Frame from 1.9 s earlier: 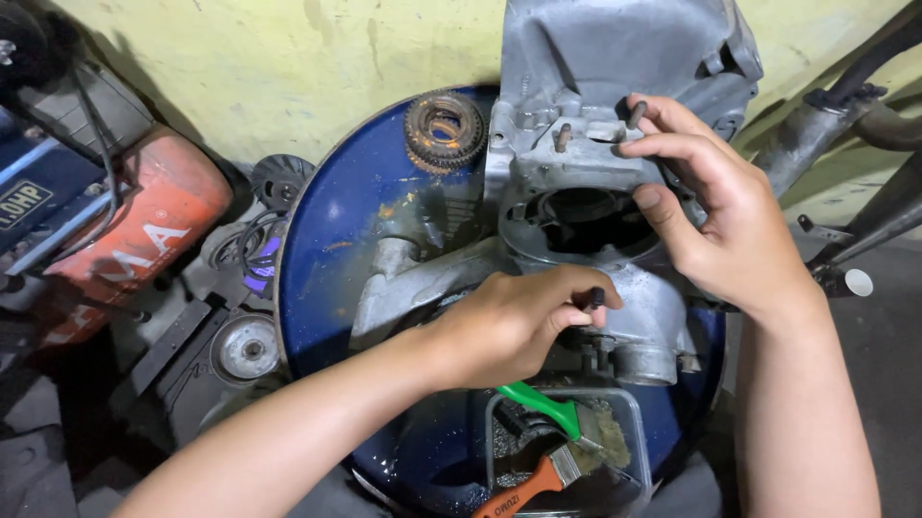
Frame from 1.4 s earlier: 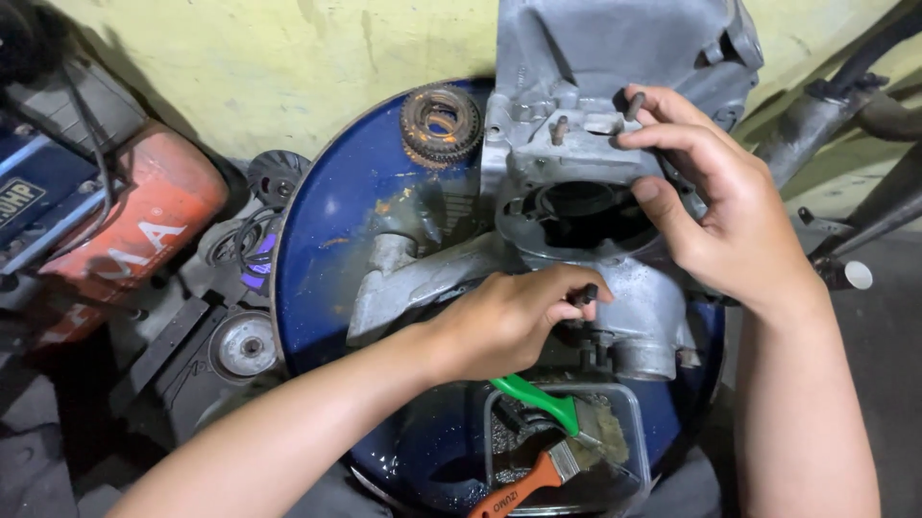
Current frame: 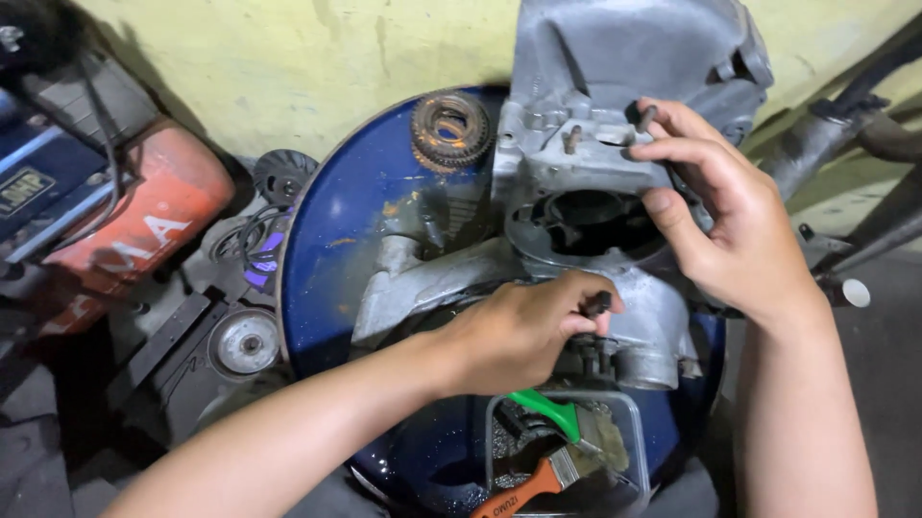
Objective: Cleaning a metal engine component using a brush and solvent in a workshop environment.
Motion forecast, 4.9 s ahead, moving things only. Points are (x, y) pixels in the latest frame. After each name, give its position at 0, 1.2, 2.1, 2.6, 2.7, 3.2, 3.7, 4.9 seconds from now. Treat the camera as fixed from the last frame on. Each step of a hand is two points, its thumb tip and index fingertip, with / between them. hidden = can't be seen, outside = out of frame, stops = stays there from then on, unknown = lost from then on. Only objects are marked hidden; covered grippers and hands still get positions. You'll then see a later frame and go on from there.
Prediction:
small dark-handled cleaning brush: (598, 304) (626, 356) (577, 276) (572, 277) (573, 287) (568, 285) (572, 299) hidden
left hand: (572, 324)/(612, 304) (569, 367)/(633, 348) (575, 298)/(589, 276) (572, 293)/(582, 275) (570, 304)/(584, 290) (569, 301)/(571, 282) (557, 316)/(557, 295) (564, 325)/(558, 308)

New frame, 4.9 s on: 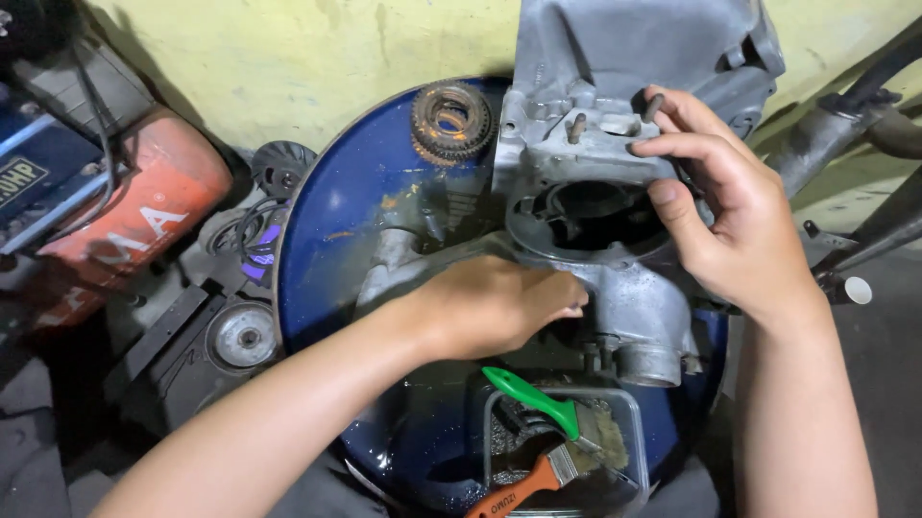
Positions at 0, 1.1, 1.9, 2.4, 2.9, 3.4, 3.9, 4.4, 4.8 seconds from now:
small dark-handled cleaning brush: hidden hidden hidden hidden (583, 300) (583, 298) (591, 300) (598, 315) (581, 293)
gray metal engine crankcase: (601, 189) (602, 186) (606, 187) (610, 191) (612, 195) (618, 192) stops
left hand: (564, 322)/(558, 304) (566, 304)/(585, 289) (558, 313)/(594, 294) (543, 313)/(588, 303) (558, 315)/(582, 290) (582, 300)/(579, 285) (582, 306)/(588, 285) (583, 306)/(600, 307) (573, 296)/(588, 280)

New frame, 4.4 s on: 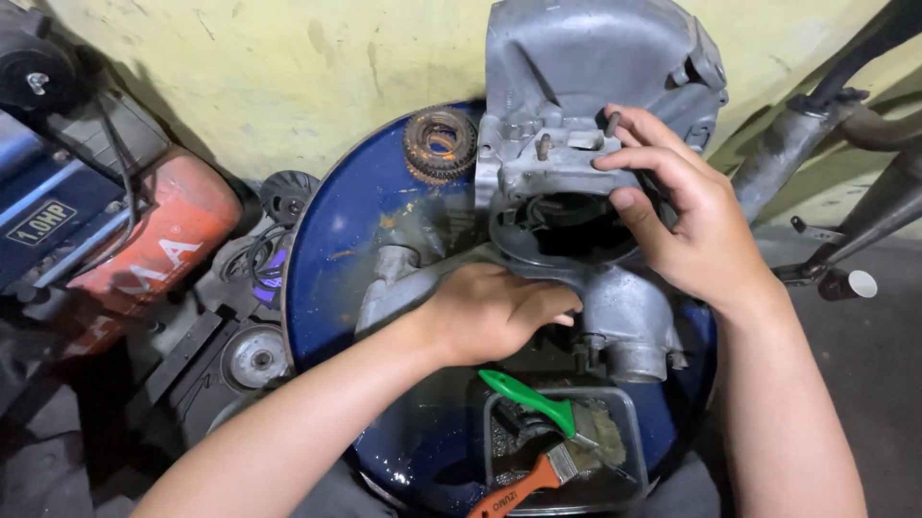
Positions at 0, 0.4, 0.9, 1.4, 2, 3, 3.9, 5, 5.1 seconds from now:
small dark-handled cleaning brush: (572, 311) (558, 292) (566, 299) (564, 307) (560, 301) (560, 301) (558, 298) (557, 298) (561, 308)
left hand: (558, 303)/(573, 303) (551, 295)/(563, 279) (565, 300)/(564, 289) (550, 308)/(565, 295) (538, 298)/(557, 290) (534, 292)/(558, 284) (533, 298)/(556, 281) (524, 297)/(546, 288) (535, 315)/(558, 301)

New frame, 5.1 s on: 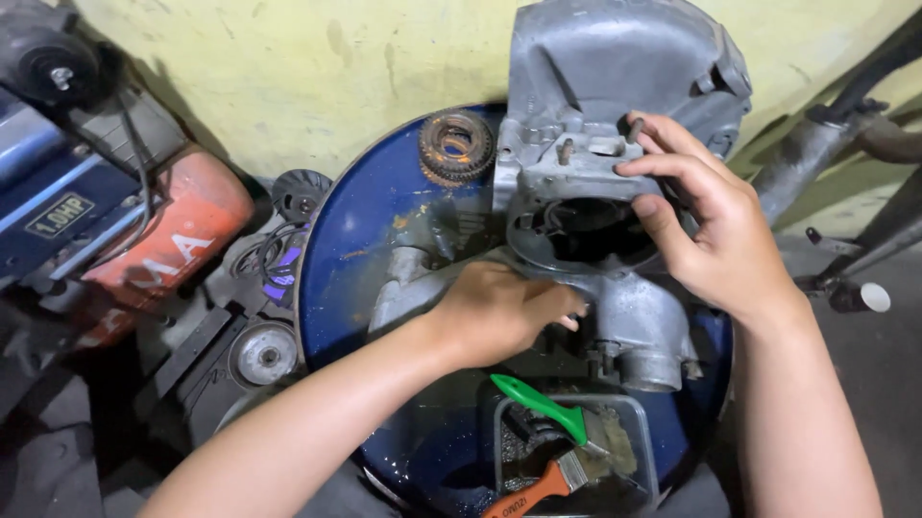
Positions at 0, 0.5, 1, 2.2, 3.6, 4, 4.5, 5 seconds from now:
small dark-handled cleaning brush: (578, 315) (574, 316) (571, 305) (577, 299) (571, 310) (551, 290) (533, 276) (519, 270)
left hand: (551, 322)/(575, 308) (547, 321)/(579, 310) (526, 294)/(562, 295) (562, 304)/(563, 288) (550, 311)/(576, 298) (552, 293)/(552, 274) (558, 285)/(530, 270) (482, 275)/(502, 275)

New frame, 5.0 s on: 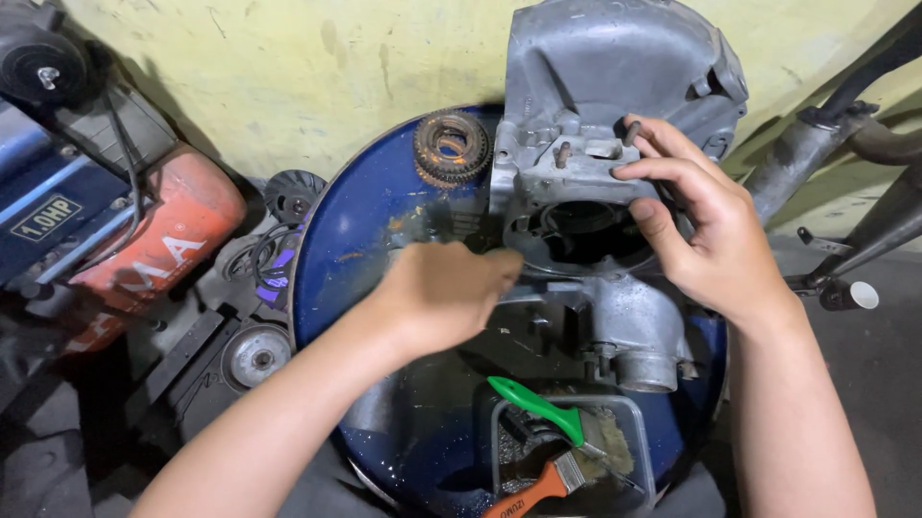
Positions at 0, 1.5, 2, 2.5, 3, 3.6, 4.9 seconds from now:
small dark-handled cleaning brush: (516, 273) hidden (574, 300) (576, 311) (561, 296) (568, 303) (583, 329)
left hand: (478, 279)/(499, 279) (529, 267)/(540, 276) (548, 278)/(537, 305) (556, 290)/(539, 314) (550, 293)/(563, 279) (557, 311)/(568, 298) (563, 325)/(588, 320)

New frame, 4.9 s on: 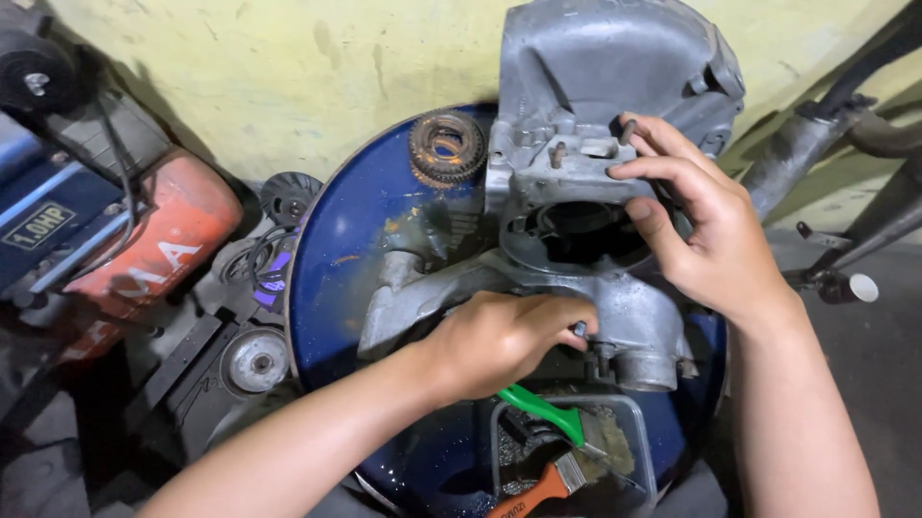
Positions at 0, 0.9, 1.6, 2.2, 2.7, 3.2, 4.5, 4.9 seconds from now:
small dark-handled cleaning brush: (581, 329) (572, 317) (575, 316) (572, 321) (571, 313) (565, 298) (557, 293) (565, 300)
left hand: (561, 326)/(586, 321) (561, 324)/(573, 317) (565, 323)/(576, 319) (569, 323)/(571, 318) (567, 320)/(569, 310) (535, 297)/(563, 296) (544, 298)/(553, 289) (571, 317)/(538, 301)

